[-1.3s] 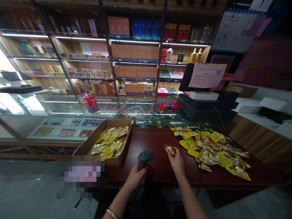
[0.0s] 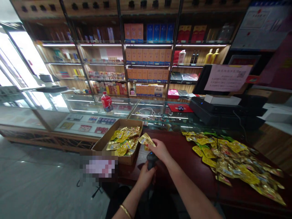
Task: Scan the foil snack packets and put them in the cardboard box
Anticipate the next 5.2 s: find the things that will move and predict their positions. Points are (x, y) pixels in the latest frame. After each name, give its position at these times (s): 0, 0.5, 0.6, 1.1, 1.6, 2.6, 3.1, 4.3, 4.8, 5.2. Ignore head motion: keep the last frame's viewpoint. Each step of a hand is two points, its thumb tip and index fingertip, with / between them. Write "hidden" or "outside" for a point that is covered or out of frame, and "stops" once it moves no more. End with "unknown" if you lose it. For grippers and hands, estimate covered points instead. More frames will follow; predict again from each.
black handheld barcode scanner: (151, 159) (155, 157) (154, 158) (155, 157) (155, 158) (156, 158) (158, 164) (153, 160) (156, 158) (156, 159)
yellow snack packet: hidden hidden hidden hidden (187, 156) (178, 165) (183, 165) (141, 137) hidden hidden
green snack packet: hidden hidden hidden hidden (183, 153) (181, 152) (181, 152) (181, 152) (181, 152) (175, 163)
left hand: (158, 166)/(155, 166) (159, 167)/(156, 166) (160, 167)/(156, 166) (160, 166)/(157, 167) (160, 167)/(156, 167) (161, 167)/(156, 167) (161, 174)/(160, 173) (160, 167)/(157, 165) stops
right hand: (147, 144)/(148, 141) (154, 135)/(153, 130) (172, 137)/(174, 131) (184, 148)/(185, 144) (186, 154)/(186, 147) (183, 163)/(192, 157) (183, 166)/(188, 154) (141, 139)/(142, 133) (180, 149)/(182, 145) (180, 157)/(180, 155)

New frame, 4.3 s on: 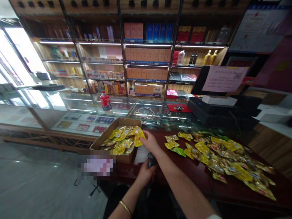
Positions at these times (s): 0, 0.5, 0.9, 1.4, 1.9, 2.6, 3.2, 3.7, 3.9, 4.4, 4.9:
green snack packet: (179, 151) (179, 151) (172, 162) (171, 159) (176, 158) (166, 147) (126, 141) stops
yellow snack packet: (172, 145) (172, 145) (172, 145) (172, 145) (172, 145) hidden hidden (177, 149) (178, 153) (176, 153) (177, 150)
left hand: (157, 166)/(155, 164) (158, 165)/(155, 164) (159, 166)/(155, 165) (158, 167)/(155, 166) (156, 171)/(156, 170) (158, 165)/(155, 163) (158, 165)/(154, 164) (158, 165)/(155, 165) (157, 168)/(154, 168) (156, 171)/(155, 169) (157, 167)/(154, 166)
right hand: (139, 139)/(140, 133) (177, 148)/(180, 144) (177, 156)/(178, 154) (173, 162)/(173, 157) (178, 160)/(179, 153) (168, 148)/(170, 142) (165, 140)/(168, 136) (174, 152)/(180, 144) (175, 157)/(181, 149) (175, 158)/(176, 151) (173, 152)/(177, 146)

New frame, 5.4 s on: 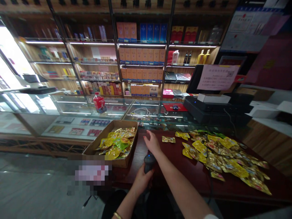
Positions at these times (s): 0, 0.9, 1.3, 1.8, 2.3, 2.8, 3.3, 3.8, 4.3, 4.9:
gold foil snack packet: (168, 139) (169, 158) (171, 159) (174, 159) (174, 157) (173, 159) (148, 140) (129, 148) stops
yellow snack packet: hidden (181, 150) (158, 147) (158, 147) (158, 147) (158, 147) (158, 147) (159, 147) (173, 144) (173, 144)
left hand: (155, 169)/(152, 168) (155, 170)/(152, 169) (156, 171)/(152, 170) (156, 173)/(153, 170) (154, 173)/(153, 172) (155, 171)/(153, 169) (155, 167)/(152, 165) (155, 169)/(152, 168) (154, 176)/(154, 172) (153, 176)/(153, 174)
right hand: (145, 137)/(146, 130) (169, 159)/(175, 151) (171, 160)/(175, 149) (171, 160)/(175, 152) (172, 159)/(172, 156) (172, 159)/(174, 153) (151, 141)/(153, 134) (162, 151)/(162, 147) (175, 149)/(175, 145) (176, 150)/(175, 144)

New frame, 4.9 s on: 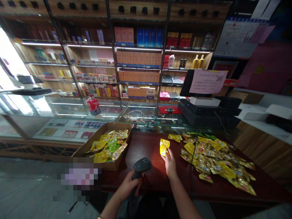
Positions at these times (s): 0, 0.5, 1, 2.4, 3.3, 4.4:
gold foil snack packet: hidden hidden hidden (162, 155) (163, 155) (122, 134)
left hand: (142, 179)/(143, 177) (142, 176)/(144, 172) (143, 173)/(143, 170) (141, 176)/(142, 175) (141, 177)/(142, 174) (140, 173)/(141, 168)
right hand: (167, 152)/(167, 147) (163, 149)/(164, 145) (145, 138)/(143, 134) (164, 160)/(168, 150) (163, 161)/(169, 151) (125, 135)/(131, 127)

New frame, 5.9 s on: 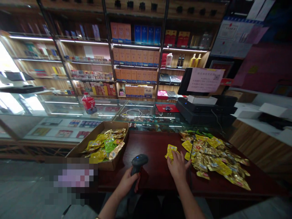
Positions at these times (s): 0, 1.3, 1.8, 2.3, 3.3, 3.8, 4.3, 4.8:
black handheld barcode scanner: (139, 162) (136, 162) (135, 162) (136, 162) (136, 162) (138, 166) (139, 167) (143, 169)
yellow snack packet: (172, 151) (158, 153) (157, 154) (153, 149) hidden hidden hidden hidden
yellow snack packet: hidden (178, 161) (178, 161) (178, 161) (169, 159) (162, 156) (164, 155) (165, 155)
left hand: (141, 172)/(139, 173) (138, 174)/(139, 173) (138, 174)/(138, 174) (138, 172)/(139, 168) (138, 172)/(138, 169) (140, 178)/(141, 175) (140, 180)/(141, 177) (142, 184)/(143, 180)
right hand: (170, 157)/(172, 152) (161, 157)/(164, 155) (160, 157)/(163, 156) (156, 148)/(160, 145) (166, 163)/(167, 157) (159, 160)/(164, 155) (161, 159)/(164, 155) (165, 157)/(167, 154)

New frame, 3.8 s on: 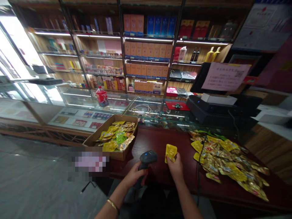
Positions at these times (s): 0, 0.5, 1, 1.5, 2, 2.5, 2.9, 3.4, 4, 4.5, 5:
yellow snack packet: (171, 153) (172, 152) (173, 151) (170, 145) hidden hidden hidden hidden hidden hidden hidden
yellow snack packet: (197, 147) (197, 147) (197, 147) (197, 147) (197, 147) (186, 146) (172, 148) (174, 149) (173, 148) stops
left hand: (148, 171)/(149, 168) (149, 172)/(150, 169) (150, 177)/(151, 173) (150, 170)/(150, 166) (149, 167)/(147, 165) (149, 167)/(148, 165) (149, 167)/(148, 165) (151, 174)/(151, 170) (151, 174)/(151, 172) (150, 176)/(151, 170) (151, 172)/(150, 169)
right hand: (167, 156)/(172, 152) (169, 155)/(172, 152) (173, 154)/(175, 151) (170, 146)/(172, 144) (140, 123)/(141, 120) (186, 150)/(186, 146) (173, 152)/(175, 146) (176, 149)/(175, 145) (176, 148)/(176, 147) stops

